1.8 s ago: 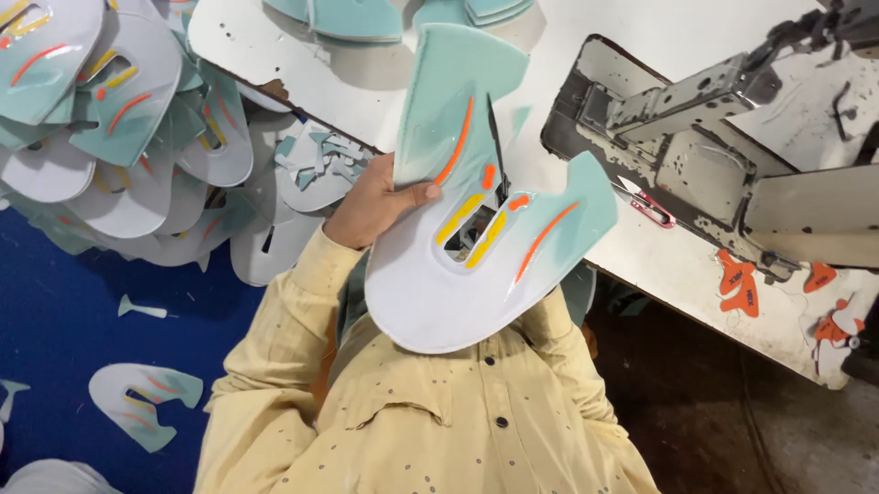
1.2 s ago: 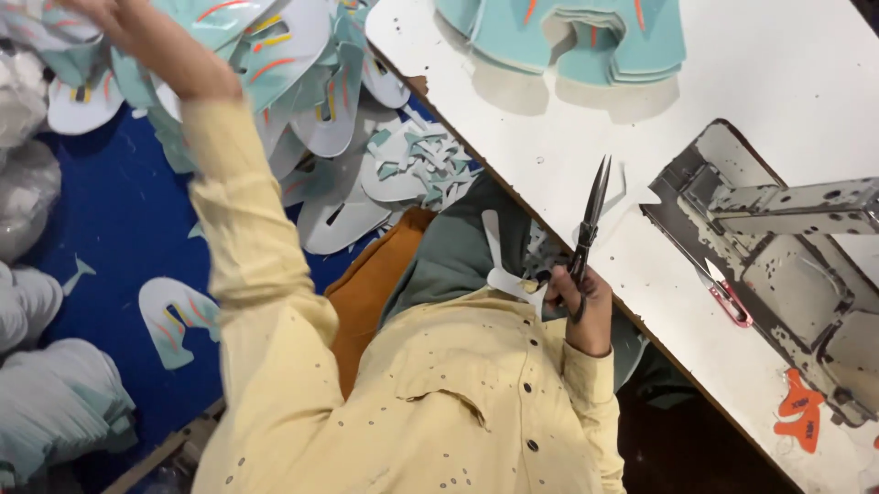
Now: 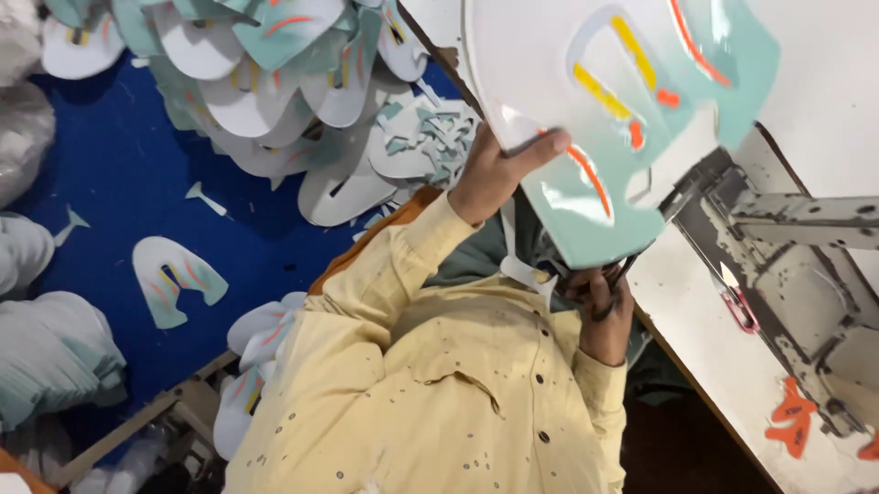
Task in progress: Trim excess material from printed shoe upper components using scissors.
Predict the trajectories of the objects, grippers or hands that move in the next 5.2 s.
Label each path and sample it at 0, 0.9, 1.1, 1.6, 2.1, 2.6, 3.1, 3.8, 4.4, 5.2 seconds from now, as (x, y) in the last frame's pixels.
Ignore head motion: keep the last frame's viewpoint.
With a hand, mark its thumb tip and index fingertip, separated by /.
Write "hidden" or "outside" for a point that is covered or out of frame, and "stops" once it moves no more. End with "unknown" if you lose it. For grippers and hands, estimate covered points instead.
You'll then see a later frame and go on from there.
black metal scissors: (635, 254) (620, 226) (612, 231) (592, 267) (606, 269) (597, 264) (594, 268) (604, 255) (616, 237) (623, 195)
white and teal shoe upper: (611, 89) (611, 135) (608, 135) (614, 159) (618, 192) (616, 199) (609, 218) (613, 215) (614, 222) (622, 225)
left hand: (559, 141)/(556, 129) (564, 186)/(565, 175) (564, 183)/(566, 170) (564, 162)/(559, 132) (574, 176)/(570, 141) (574, 183)/(575, 152) (568, 203)/(569, 179) (597, 184)/(601, 147) (579, 191)/(579, 179) (576, 197)/(576, 150)
right hand: (597, 274)/(583, 276) (564, 303)/(562, 279) (569, 307)/(566, 286) (566, 308)/(562, 302) (577, 311)/(566, 311) (565, 302)/(566, 311) (565, 298)/(562, 305) (576, 294)/(561, 282) (570, 285)/(562, 273) (556, 284)/(543, 277)

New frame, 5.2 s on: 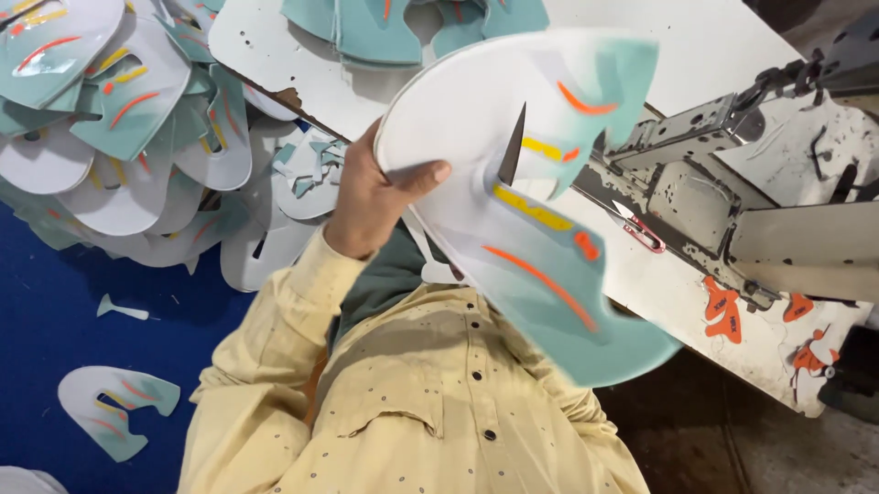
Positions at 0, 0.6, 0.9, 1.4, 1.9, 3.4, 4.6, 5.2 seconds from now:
black metal scissors: (512, 154) (505, 160) (507, 162) (513, 158) (520, 167) (513, 174) (494, 195) (518, 215)
white and teal shoe upper: (515, 185) (539, 170) (550, 158) (540, 134) (528, 154) (489, 210) (42, 2) (158, 70)
white and teal shoe upper: (412, 25) (412, 25) (412, 25) (412, 25) (412, 25) (412, 25) (412, 25) outside
left hand: (452, 174)/(440, 127) (454, 185)/(444, 147) (466, 168)/(465, 128) (467, 157)/(467, 134) (470, 182)/(471, 169) (454, 173)/(461, 153) (283, 27)/outside (404, 1)/outside
right hand: (478, 259)/(464, 255) (483, 248)/(471, 245) (487, 246)/(472, 240) (501, 248)/(475, 234) (515, 250)/(485, 231) (514, 271)/(505, 246) (475, 237)/(473, 245) (496, 246)/(490, 257)

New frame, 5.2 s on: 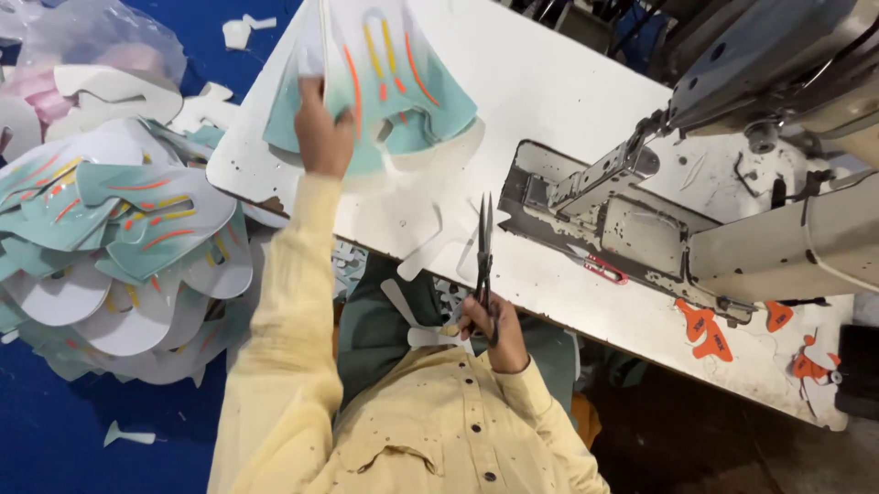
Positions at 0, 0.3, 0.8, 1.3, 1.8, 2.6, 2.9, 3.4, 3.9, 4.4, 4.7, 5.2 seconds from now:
black metal scissors: (485, 268) (484, 265) (479, 322) (493, 230) (492, 254) (479, 272) (478, 276) (475, 271) (471, 270) (470, 266) (471, 237) (475, 201)
white and teal shoe upper: (382, 62) (381, 151) (394, 158) (422, 173) (438, 192) (452, 202) (460, 213) (457, 212) (449, 217) (447, 226) (439, 223) (444, 219)
left hand: (356, 116)/(323, 86) (356, 209)/(349, 184) (376, 224)/(371, 204) (407, 238)/(407, 222) (411, 245)/(411, 225) (403, 225)/(400, 198) (410, 228)/(408, 201) (413, 233)/(413, 207) (424, 207)/(414, 164) (423, 226)/(416, 189) (413, 201)/(408, 171) (404, 215)/(403, 184)
right hand: (470, 299)/(468, 310) (467, 304)/(468, 302) (464, 339)/(453, 313) (469, 330)/(472, 305) (483, 317)/(473, 305) (473, 319)/(478, 326) (469, 317)/(474, 321) (464, 311)/(473, 324) (463, 304)/(456, 307) (461, 315)/(458, 312) (469, 308)/(462, 278) (473, 302)/(471, 280)

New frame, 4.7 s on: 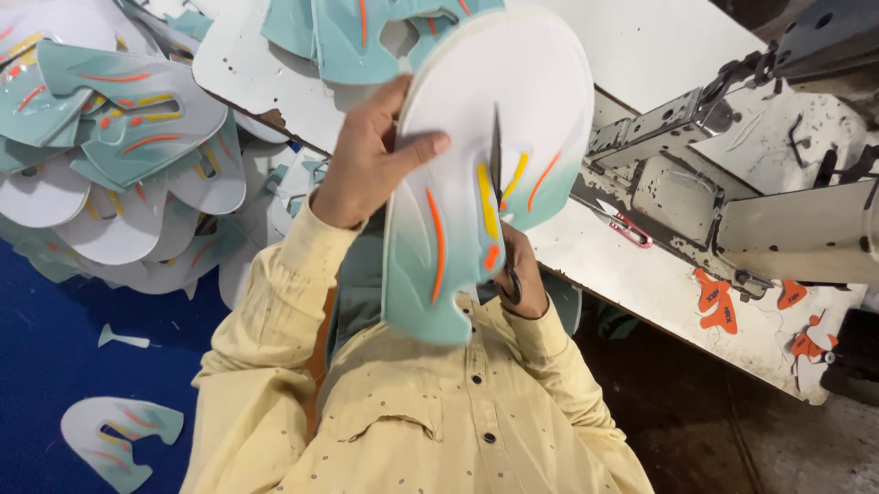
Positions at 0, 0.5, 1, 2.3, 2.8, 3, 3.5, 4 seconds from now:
black metal scissors: (497, 185) (505, 143) (508, 154) (502, 143) (506, 161) (507, 176) (506, 194) (502, 172)
white and teal shoe upper: (492, 178) (500, 174) (526, 173) (503, 131) (505, 165) (506, 187) (501, 209) (471, 215)
left hand: (446, 140)/(442, 102) (434, 155)/(435, 117) (438, 163)/(431, 108) (449, 156)/(445, 131) (461, 180)/(462, 162) (462, 195)/(468, 182) (456, 204)/(461, 194) (437, 188)/(446, 166)
right hand: (486, 263)/(481, 229) (489, 255)/(488, 231) (486, 256)/(483, 243) (515, 257)/(506, 244) (507, 245)/(490, 227) (513, 248)/(490, 228) (524, 246)/(491, 228) (506, 237)/(483, 224)

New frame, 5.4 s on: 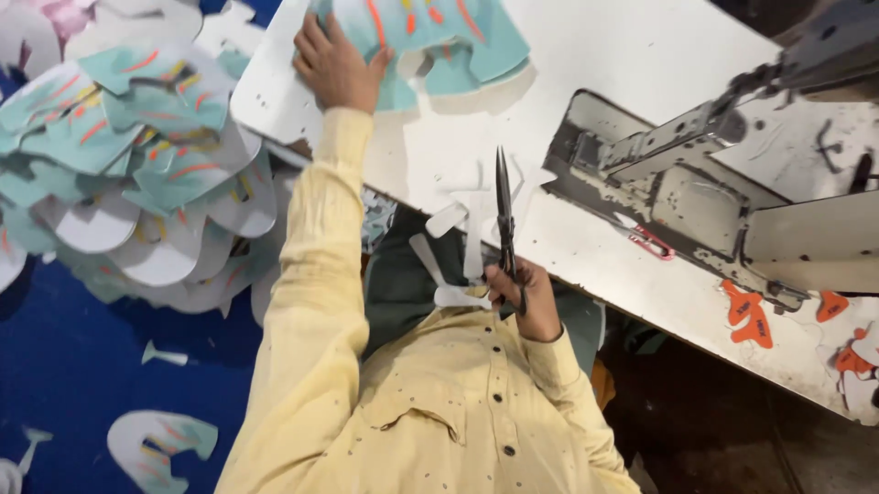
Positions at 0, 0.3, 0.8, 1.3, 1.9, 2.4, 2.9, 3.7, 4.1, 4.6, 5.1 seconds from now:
black metal scissors: (505, 231) (514, 236) (510, 240) (515, 206) (521, 232) (513, 240) (509, 235) (504, 237) (507, 227) (510, 174) (511, 164)
white and teal shoe upper: (416, 27) (414, 32) (438, 102) (462, 131) (492, 154) (509, 168) (506, 173) (496, 195) (504, 199) (502, 199) (522, 181)
left hand: (387, 50)/(327, 17) (393, 81)/(364, 54) (425, 185)/(420, 166) (439, 196)/(441, 175) (449, 191)/(447, 183) (450, 172)/(446, 137) (451, 185)/(449, 159) (467, 167)/(459, 121) (472, 186)/(466, 147) (461, 177)/(453, 134) (457, 196)/(452, 165)
right hand: (491, 270)/(492, 282) (498, 268)/(495, 279) (485, 295)/(477, 278) (510, 285)/(501, 264) (505, 273)/(498, 265) (499, 280)/(500, 284) (491, 279)/(498, 288) (488, 278)/(483, 283) (488, 283)/(486, 278) (504, 269)/(505, 241) (487, 269)/(482, 262)

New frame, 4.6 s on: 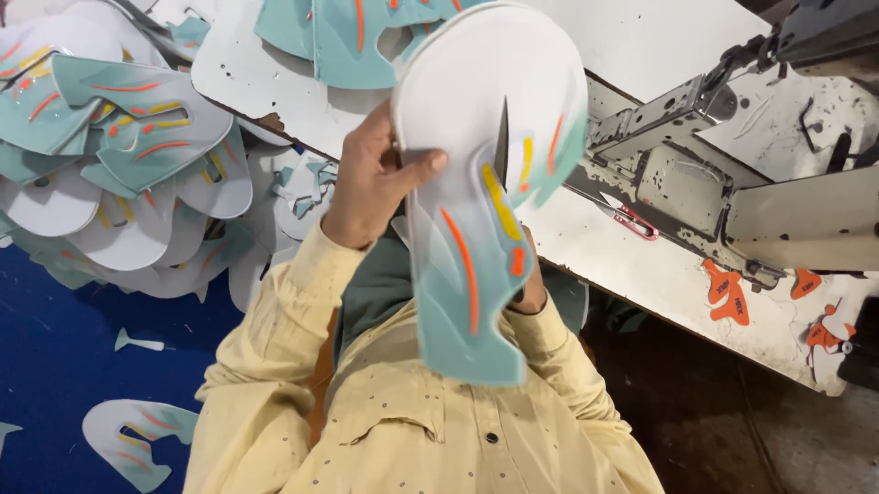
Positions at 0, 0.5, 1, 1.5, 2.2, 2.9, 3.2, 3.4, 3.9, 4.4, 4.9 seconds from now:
black metal scissors: (503, 154) (504, 143) (502, 156) (501, 171) (512, 154) (509, 165) (513, 177) (506, 167) (508, 196) (507, 194) (498, 197)
white and teal shoe upper: (494, 185) (517, 166) (524, 174) (538, 180) (528, 132) (514, 161) (514, 183) (507, 177) (504, 202) (493, 229) (467, 240)
left hand: (451, 161)/(441, 113) (447, 182)/(441, 147) (442, 184)/(432, 140) (456, 186)/(453, 151) (467, 173)/(465, 146) (467, 184)/(468, 173) (470, 202)/(475, 192) (455, 185)/(460, 177) (463, 201)/(470, 188) (454, 201)/(455, 181) (442, 205)/(450, 183)
right hand: (495, 254)/(497, 225) (478, 255)/(472, 247) (475, 264)/(472, 264) (492, 275)/(494, 251) (501, 269)/(498, 245) (524, 292)/(521, 271) (524, 295)/(522, 276) (524, 296)/(522, 277) (521, 294)/(519, 278) (518, 291)/(516, 277) (488, 261)/(489, 249)

